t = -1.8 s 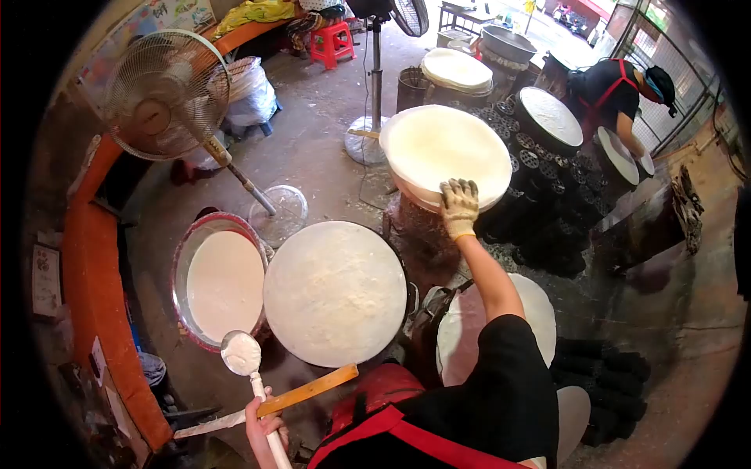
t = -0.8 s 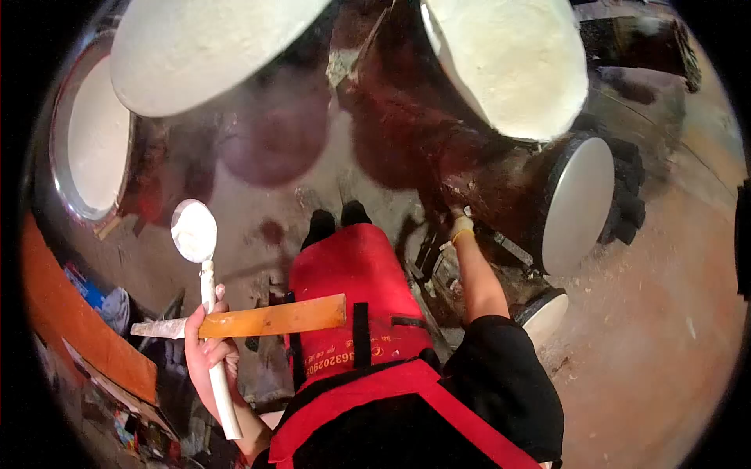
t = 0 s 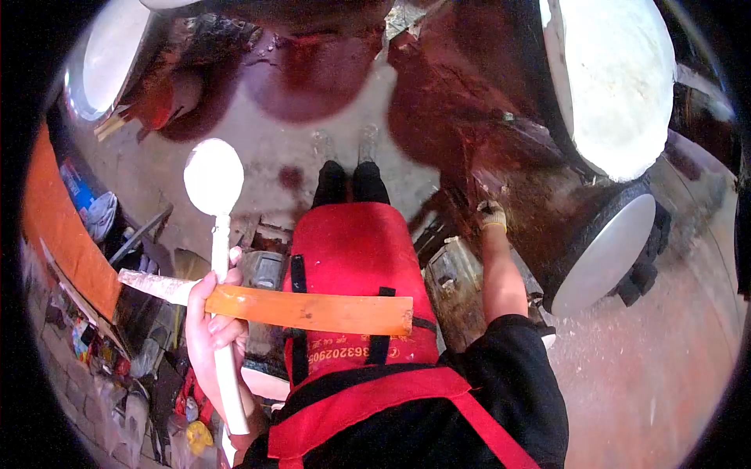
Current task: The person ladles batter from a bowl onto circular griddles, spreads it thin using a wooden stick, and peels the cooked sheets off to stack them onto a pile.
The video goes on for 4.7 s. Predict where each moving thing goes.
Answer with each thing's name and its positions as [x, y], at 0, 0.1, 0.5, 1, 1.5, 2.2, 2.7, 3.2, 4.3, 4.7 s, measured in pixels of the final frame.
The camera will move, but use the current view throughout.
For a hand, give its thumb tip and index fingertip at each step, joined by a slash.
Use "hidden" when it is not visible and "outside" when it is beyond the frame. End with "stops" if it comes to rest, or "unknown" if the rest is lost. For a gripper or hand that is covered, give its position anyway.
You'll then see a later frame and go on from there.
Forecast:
white-handled metal ladle: [221, 252] [221, 253] [211, 284] [61, 126] [108, 45] hidden hidden outside [630, 365] [626, 372]
flat wooden spreading stick: [261, 305] [261, 307] [224, 312] hidden hidden hidden hidden [563, 372] [569, 334] [569, 336]
left hand: [203, 276]/[230, 258] [205, 276]/[231, 258] [212, 297]/[230, 290] [66, 133]/[67, 126] [115, 48]/[116, 45] unknown
right hand: [491, 200]/[492, 202] [490, 200]/[489, 200] [418, 231]/[397, 224] [134, 76]/[140, 31] [132, 40]/[127, 18] unknown

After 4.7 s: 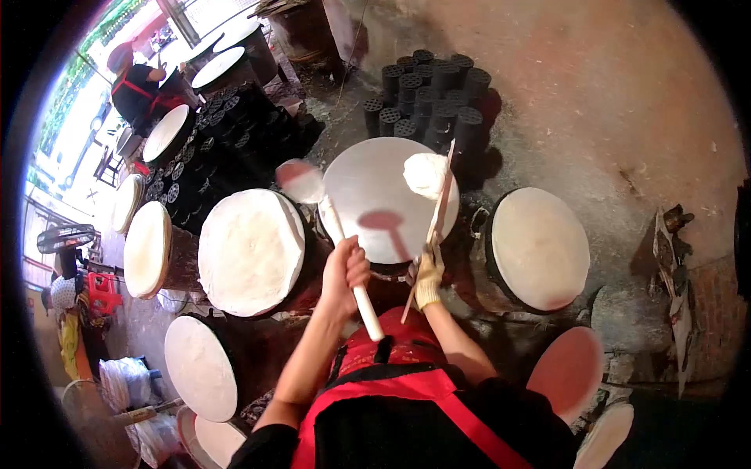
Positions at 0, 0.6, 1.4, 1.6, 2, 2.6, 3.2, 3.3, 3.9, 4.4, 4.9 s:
white-handled metal ladle: [336, 232] [163, 380] [367, 425] [435, 412] [493, 373] [431, 353] [253, 376] [249, 395] [251, 398] [271, 389] [317, 368]
flat wooden spreading stick: [433, 229] [430, 227] [402, 197] [409, 202] [400, 205] [446, 225] [366, 271] [318, 247] [389, 256] [404, 252] [444, 231]
left hand: [351, 235]/[348, 252] [183, 449]/[214, 430] [502, 445]/[449, 419] [567, 399]/[500, 404] [598, 338]/[541, 363] [507, 345]/[488, 375] [273, 376]/[279, 379] [268, 391]/[272, 391] [270, 399]/[273, 393] [294, 390]/[298, 391] [341, 366]/[342, 371]
right hand: [425, 245]/[430, 236] [424, 245]/[428, 232] [421, 222]/[417, 214] [454, 225]/[443, 220] [449, 219]/[435, 216] [467, 243]/[459, 236] [363, 301]/[365, 285] [320, 272]/[325, 252] [375, 261]/[373, 262] [395, 267]/[391, 262] [449, 255]/[446, 244]

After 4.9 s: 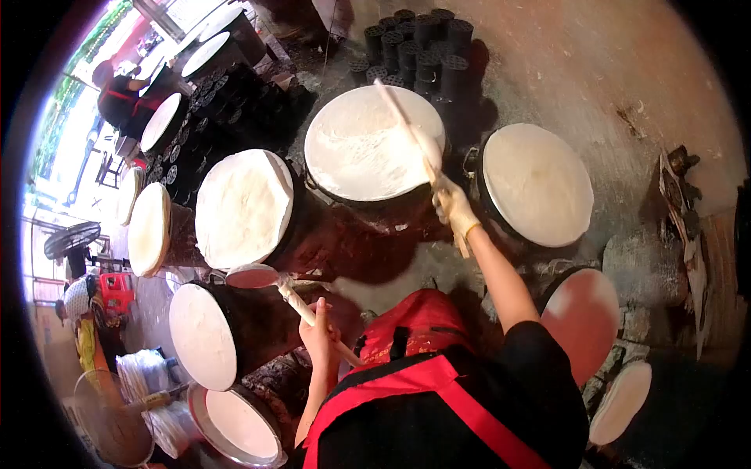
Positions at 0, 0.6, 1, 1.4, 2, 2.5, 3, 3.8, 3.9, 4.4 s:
white-handled metal ladle: [298, 305] [335, 263] [350, 244] [375, 205] [314, 242] [438, 243] [525, 187] [602, 182] [605, 181] [607, 192]
flat wooden spreading stick: [427, 161] [415, 174] [422, 174] [417, 204] [392, 243] [479, 168] [718, 273] [599, 449] [598, 447] [621, 367]
thin round cooked sheet: [537, 184] [537, 184] [537, 184] [537, 184] [537, 184] [539, 184] [669, 221] [623, 403] stops
left hand: [322, 302]/[325, 308] [348, 272]/[349, 277] [356, 247]/[360, 251] [384, 201]/[386, 205] [321, 247]/[322, 250] [435, 249]/[444, 252] [522, 191]/[528, 198] [602, 163]/[607, 175] [608, 167]/[608, 175] [607, 191]/[610, 198]
right hand: [434, 184]/[432, 175] [424, 194]/[423, 184] [442, 200]/[438, 189] [429, 225]/[427, 215] [418, 292]/[423, 269] [501, 201]/[509, 187] [699, 275]/[699, 274] [600, 432]/[598, 433] [599, 431]/[598, 432] [595, 379]/[594, 376]

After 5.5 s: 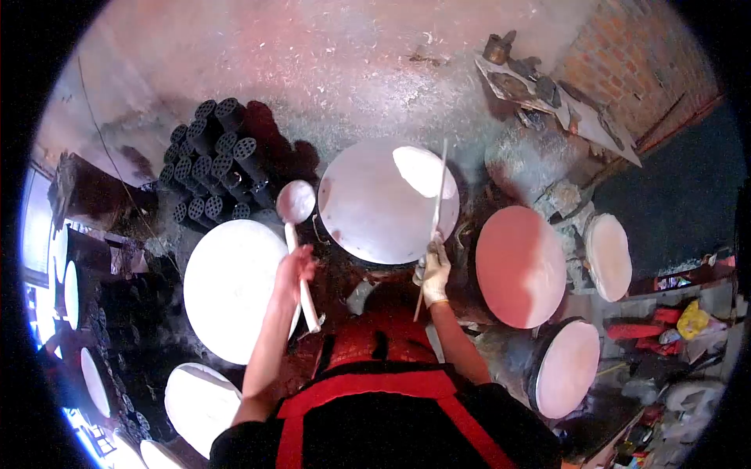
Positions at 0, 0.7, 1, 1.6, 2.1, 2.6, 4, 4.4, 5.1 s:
white-handled metal ladle: [293, 244] [309, 306] [328, 325] [369, 365] [364, 348] [303, 370] [342, 376] [386, 350] [402, 327]
flat wooden spreading stick: [435, 223] [421, 206] [411, 217] [423, 185] [462, 209] [402, 268] [436, 256] [466, 227] [468, 234]
left hand: [305, 245]/[310, 247] [328, 307]/[329, 307] [344, 320]/[347, 315] [387, 359]/[387, 353] [380, 348]/[382, 341] [324, 383]/[326, 373] [366, 384]/[365, 373] [410, 361]/[408, 350] [413, 336]/[413, 336]
right hand: [430, 246]/[436, 232] [429, 226]/[427, 214] [448, 239]/[438, 226] [455, 210]/[443, 202] [475, 246]/[468, 234] [398, 313]/[395, 301] [435, 283]/[429, 274] [469, 247]/[465, 246] [462, 254]/[462, 238]

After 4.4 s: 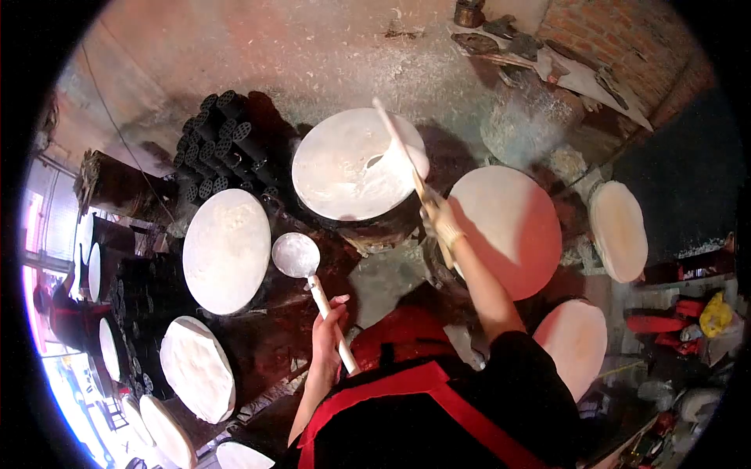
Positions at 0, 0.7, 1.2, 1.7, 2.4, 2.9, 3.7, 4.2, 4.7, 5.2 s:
white-handled metal ladle: [318, 294] [328, 270] [349, 210] [297, 249] [377, 357] [518, 425] [554, 374] [550, 292] [563, 334] [600, 414]
flat wooden spreading stick: [418, 179] [427, 189] [395, 215] [369, 236] [541, 318] [615, 322] [709, 288] [590, 253] [619, 307] [603, 412]
thin round cooked sheet: [571, 347] [571, 347] [571, 347] [571, 347] [571, 347] [548, 349] [658, 289] [623, 235] stops
left hand: [341, 309]/[342, 299] [338, 280]/[340, 281] [356, 211]/[356, 214] [302, 251]/[302, 254] [373, 362]/[380, 360] [510, 432]/[521, 426] [554, 379]/[554, 376] [554, 305]/[548, 301] [562, 350]/[560, 343] [594, 419]/[599, 413]
right hand: [422, 200]/[419, 200] [420, 209]/[420, 193] [402, 252]/[404, 236] [394, 267]/[392, 249] [528, 349]/[538, 338] [610, 352]/[613, 348] [701, 308]/[709, 300] [615, 273]/[621, 262] [612, 328]/[619, 313] [585, 446]/[590, 438]

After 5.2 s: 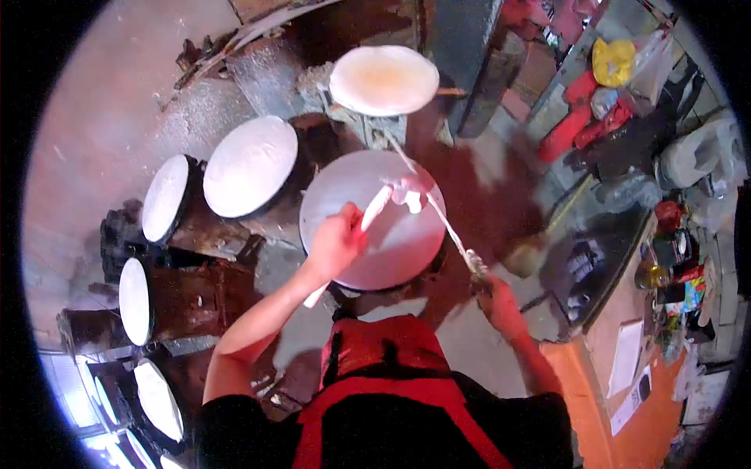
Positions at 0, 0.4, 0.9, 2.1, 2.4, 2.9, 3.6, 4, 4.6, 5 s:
white-handled metal ladle: [367, 220] [391, 186] [293, 304] [268, 379] [297, 398] [337, 417] [328, 424] [275, 374] [254, 413] [276, 393]
flat wooden spreading stick: [448, 229] [441, 255] [409, 248] [369, 231] [405, 230] [409, 205] [428, 239] [429, 303] [323, 288] [339, 290]
left hand: [360, 232]/[358, 220] [386, 206]/[384, 196] [302, 308]/[305, 312] [278, 377]/[281, 379] [302, 395]/[306, 394] [335, 408]/[347, 405] [339, 423]/[336, 415] [282, 376]/[286, 376] [265, 415]/[268, 409] [285, 395]/[290, 387]
right hand: [475, 291]/[474, 275] [441, 302]/[449, 279] [401, 279]/[409, 263] [373, 253]/[374, 239] [423, 257]/[417, 243] [428, 233]/[416, 220] [455, 261]/[446, 251] [450, 348]/[442, 345] [317, 309]/[327, 295] [348, 311]/[347, 302]

